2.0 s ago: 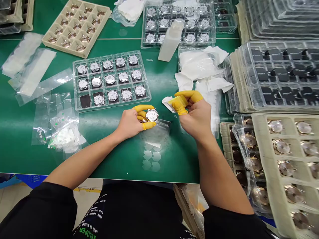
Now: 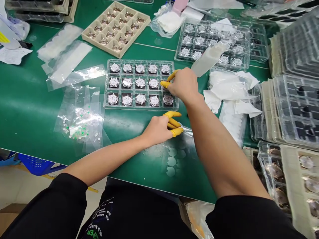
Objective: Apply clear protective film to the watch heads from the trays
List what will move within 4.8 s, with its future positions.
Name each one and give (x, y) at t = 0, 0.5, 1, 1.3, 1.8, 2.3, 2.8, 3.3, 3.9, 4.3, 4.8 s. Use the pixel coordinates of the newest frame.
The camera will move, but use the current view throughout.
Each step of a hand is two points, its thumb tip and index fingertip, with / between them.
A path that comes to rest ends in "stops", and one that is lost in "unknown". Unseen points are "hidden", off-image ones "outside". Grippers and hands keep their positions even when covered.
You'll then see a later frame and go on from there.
silver watch head: (166, 84) (176, 82) (191, 127) (190, 124) (187, 124) (186, 125) (187, 124) (185, 125) (195, 129) (197, 134) (197, 132)
small white wipe: (195, 117) (195, 117) (196, 116) (196, 116) (200, 112) (181, 121) (182, 119) (180, 120) (209, 109) stops
clear sheet of round protective films: (175, 153) (175, 153) (175, 153) (175, 153) (175, 153) (175, 153) (175, 153) (175, 153) (175, 153) (188, 156) (198, 151)
left hand: (180, 131)/(182, 118) (180, 130)/(180, 117) (184, 138)/(182, 121) (183, 134)/(180, 118) (181, 134)/(180, 118) (182, 136)/(181, 119) (184, 135)/(181, 118) (184, 136)/(181, 119) (185, 137)/(186, 122) (183, 139)/(189, 128) (187, 141)/(187, 124)
right hand: (161, 83)/(171, 82) (173, 82)/(180, 78) (183, 126)/(187, 117) (196, 113)/(197, 109) (194, 116)/(192, 114) (186, 124)/(184, 123) (186, 123)/(184, 122) (185, 123)/(181, 122) (194, 126)/(192, 116) (195, 126)/(192, 127) (205, 116)/(201, 117)

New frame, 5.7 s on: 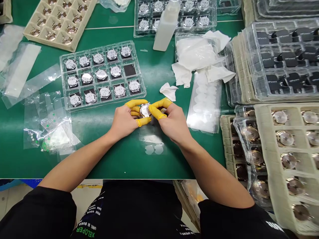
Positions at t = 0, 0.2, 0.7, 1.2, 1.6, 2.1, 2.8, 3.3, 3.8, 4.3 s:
small yellow and white pad: hidden hidden (164, 105) (164, 105) (165, 106) (158, 108) (153, 112) (154, 102) (159, 97) (158, 95)
right hand: (149, 109)/(150, 110) (149, 109)/(149, 110) (163, 94)/(163, 93) (170, 94)/(170, 89) (165, 111)/(161, 102) (162, 105)/(156, 107) (159, 107)/(152, 115) (157, 102)/(153, 98) (159, 101)/(155, 93) (158, 101)/(154, 100)

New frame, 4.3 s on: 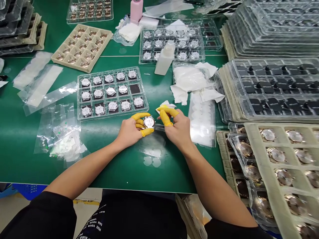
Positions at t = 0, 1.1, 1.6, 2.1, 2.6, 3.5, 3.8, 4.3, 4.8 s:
silver watch head: (149, 122) (155, 104) (134, 88) stops
silver watch head: (123, 89) (123, 89) (123, 89) (141, 102) (150, 122) stops
small white wipe: (166, 104) (166, 104) (166, 104) (166, 104) (166, 104) (164, 106) (162, 109) (183, 64) hidden
small yellow and white pad: (160, 110) (163, 114) (164, 112) (165, 111) (166, 110) (174, 134) stops
right hand: (160, 115)/(156, 114) (152, 104)/(152, 97) (129, 88)/(129, 88) (138, 100)/(145, 92) (154, 113)/(164, 108) (165, 108)/(162, 104) (162, 110)/(160, 110) (179, 58)/(178, 57) unknown

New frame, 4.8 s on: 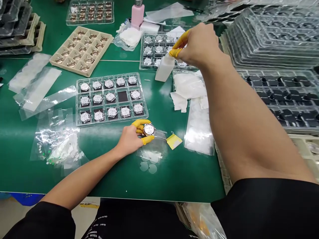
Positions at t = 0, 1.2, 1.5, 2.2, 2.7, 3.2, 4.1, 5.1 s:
small white wipe: hidden (153, 136) (146, 129) (161, 120) stops

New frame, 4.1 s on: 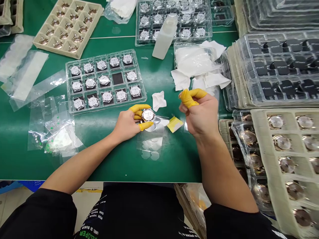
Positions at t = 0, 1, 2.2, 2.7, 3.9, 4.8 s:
silver watch head: (148, 116) (149, 116) (148, 115) (149, 117) (118, 79) (118, 79)
silver watch head: (104, 80) (104, 80) (104, 80) (104, 80) (101, 83) (144, 113)
small yellow and white pad: (174, 124) (174, 124) (158, 110) (152, 108) (180, 96) (180, 96)
left hand: (152, 126)/(150, 109) (153, 126)/(151, 109) (153, 125)/(151, 110) (152, 126)/(151, 111) (150, 125)/(149, 117) (151, 121)/(147, 106)
right hand: (180, 91)/(183, 99) (183, 92)/(189, 83) (158, 111)/(158, 113) (157, 105)/(152, 104) (106, 84)/(105, 80) (153, 98)/(158, 92)

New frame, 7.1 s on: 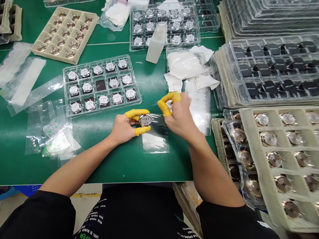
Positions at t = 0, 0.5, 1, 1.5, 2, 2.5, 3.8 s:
clear sheet of round protective films: (156, 136) (146, 141) stops
right hand: (160, 103)/(161, 104) (146, 115)/(146, 115) (146, 115)/(146, 115) (144, 114)/(147, 115) (169, 94)/(167, 103) (136, 121)/(141, 118) (140, 126)/(144, 101)

